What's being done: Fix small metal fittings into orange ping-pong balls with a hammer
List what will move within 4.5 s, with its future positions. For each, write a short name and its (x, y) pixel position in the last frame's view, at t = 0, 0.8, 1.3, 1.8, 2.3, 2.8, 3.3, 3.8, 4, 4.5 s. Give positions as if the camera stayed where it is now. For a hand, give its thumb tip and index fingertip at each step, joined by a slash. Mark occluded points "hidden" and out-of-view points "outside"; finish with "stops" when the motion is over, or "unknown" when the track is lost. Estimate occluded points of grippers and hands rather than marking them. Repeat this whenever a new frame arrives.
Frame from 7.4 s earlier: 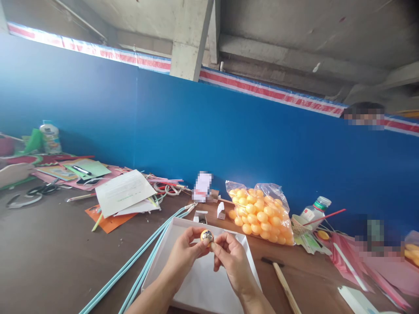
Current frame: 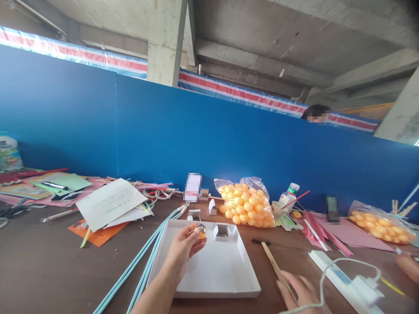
wooden-handled hammer: (276, 266) (269, 252) stops
small metal pin: hidden hidden hidden hidden (228, 223) (220, 224) (213, 231) (211, 237) (208, 238) (206, 237)
right hand: (277, 275)/(272, 265) (223, 230)/(222, 232) (225, 230)/(222, 231) (228, 225)/(228, 229) (229, 222)/(229, 228) (222, 224)/(221, 230) (216, 227)/(212, 238) (215, 234)/(213, 238) (212, 235)/(211, 240) (209, 236)/(207, 239)

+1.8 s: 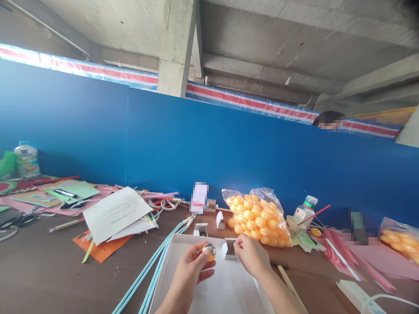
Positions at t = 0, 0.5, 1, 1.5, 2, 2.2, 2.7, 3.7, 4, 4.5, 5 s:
small metal pin: hidden (238, 241) (230, 244) (222, 252) (220, 260) (218, 260) (215, 259) hidden hidden hidden hidden
right hand: (238, 243)/(238, 248) (240, 240)/(240, 247) (234, 244)/(232, 252) (226, 248)/(222, 260) (225, 256)/(222, 260) (222, 258)/(221, 263) (218, 257)/(216, 261) stops

